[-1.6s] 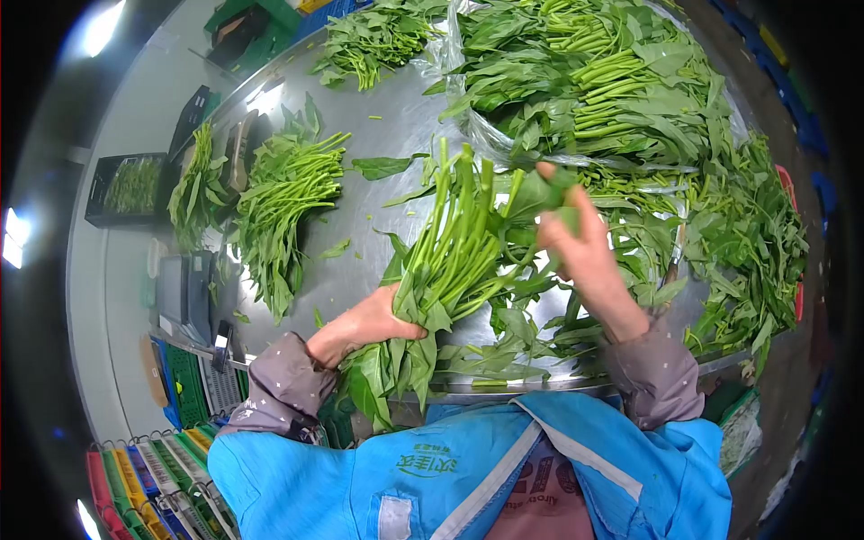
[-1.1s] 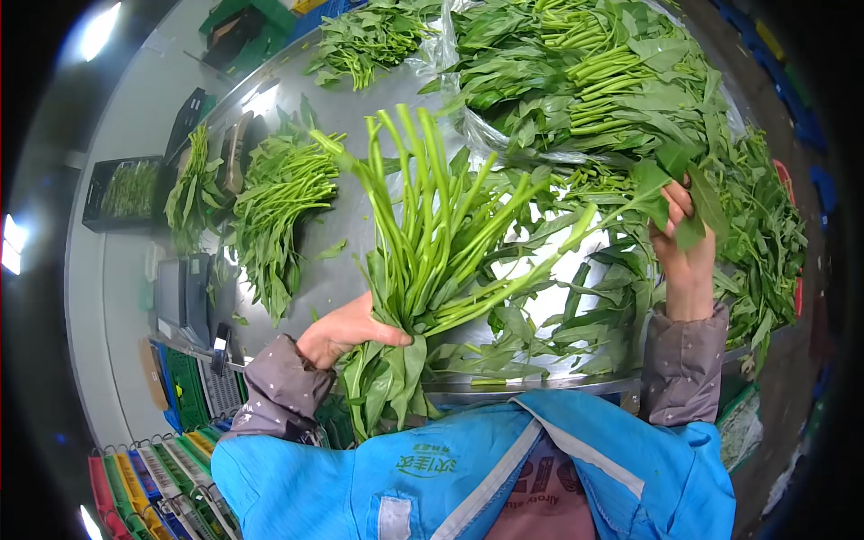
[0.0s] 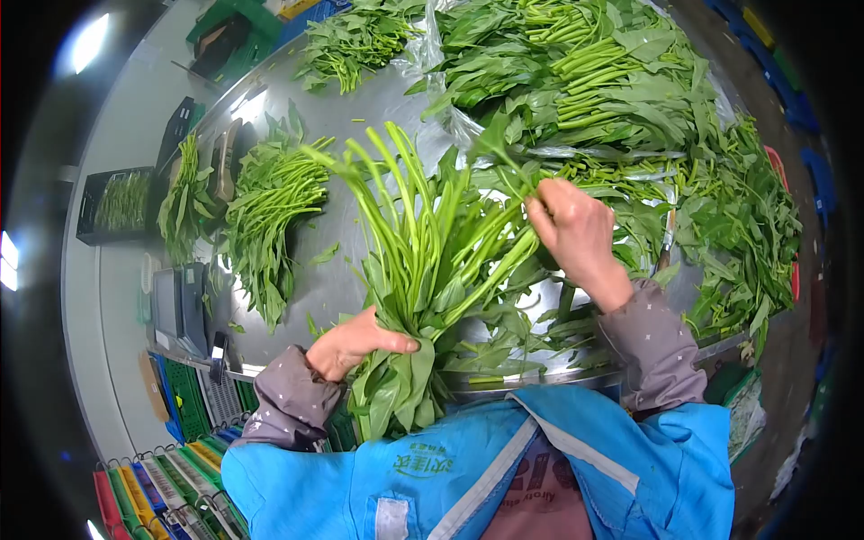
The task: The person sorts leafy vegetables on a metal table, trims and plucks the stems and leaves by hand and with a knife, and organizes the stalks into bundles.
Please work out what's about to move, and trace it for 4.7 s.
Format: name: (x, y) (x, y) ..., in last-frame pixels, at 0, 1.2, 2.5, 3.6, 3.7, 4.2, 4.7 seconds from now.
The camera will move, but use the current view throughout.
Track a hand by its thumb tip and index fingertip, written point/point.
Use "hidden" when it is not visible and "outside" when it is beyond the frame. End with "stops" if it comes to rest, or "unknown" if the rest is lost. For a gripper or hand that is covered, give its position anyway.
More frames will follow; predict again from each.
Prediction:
bunch of water spinach: (416, 290) (399, 302) (445, 336) (469, 352) (476, 353) (479, 372) (420, 330)
left hand: (416, 355)/(427, 304) (383, 361)/(411, 331) (386, 418)/(429, 388) (413, 428)/(458, 394) (407, 432)/(454, 401) (408, 438)/(462, 412) (413, 316)/(451, 255)
right hand: (532, 201)/(548, 205) (572, 238)/(568, 225) (524, 313)/(517, 288) (567, 312)/(568, 314) (625, 247)/(623, 243) (500, 254)/(461, 218) (526, 410)/(491, 344)

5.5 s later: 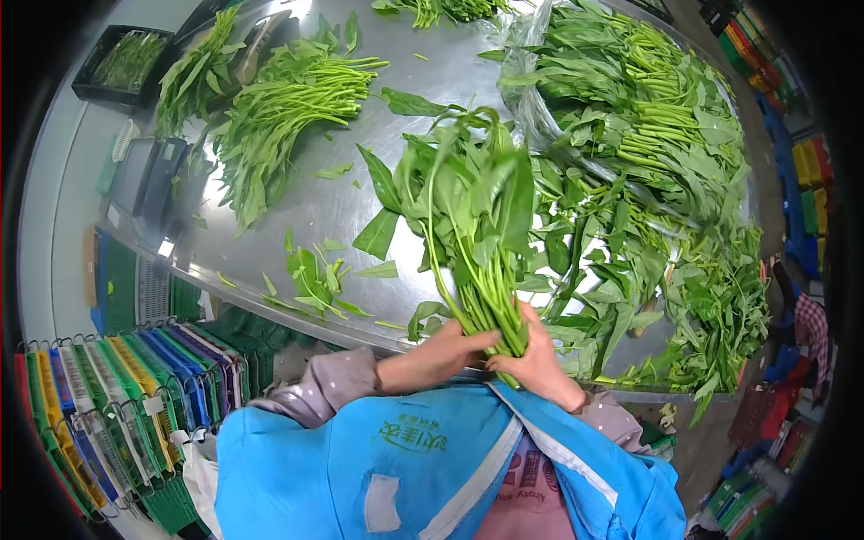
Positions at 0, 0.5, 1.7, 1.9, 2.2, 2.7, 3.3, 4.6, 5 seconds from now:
bunch of water spinach: (473, 236) (507, 252) (530, 228) (517, 247) (517, 244) (508, 251) (503, 246) (497, 241) (505, 231)
left hand: (491, 338)/(499, 318) (493, 338)/(504, 326) (491, 304)/(493, 290) (497, 325)/(502, 317) (519, 339)/(525, 321) (506, 340)/(510, 316) (500, 333)/(503, 310) (485, 324)/(488, 312) (487, 327)/(490, 324)
right hand: (492, 363)/(501, 316) (515, 337)/(511, 322) (522, 326)/(514, 305) (527, 343)/(518, 328) (533, 343)/(523, 333) (521, 329)/(518, 319) (525, 322)/(526, 312) (535, 319)/(536, 313) (522, 290)/(529, 282)

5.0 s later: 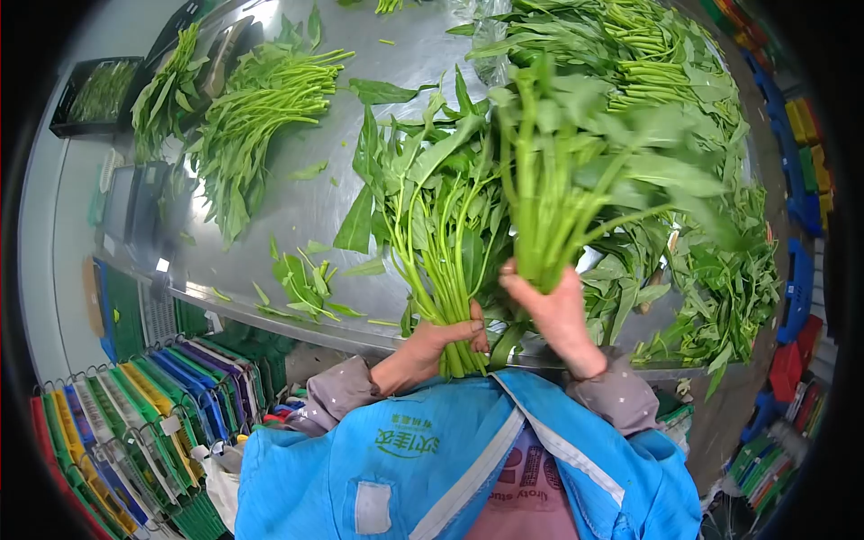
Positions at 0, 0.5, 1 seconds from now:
right hand: (511, 278)/(518, 268) (509, 290)/(512, 288) (497, 296)/(501, 289)

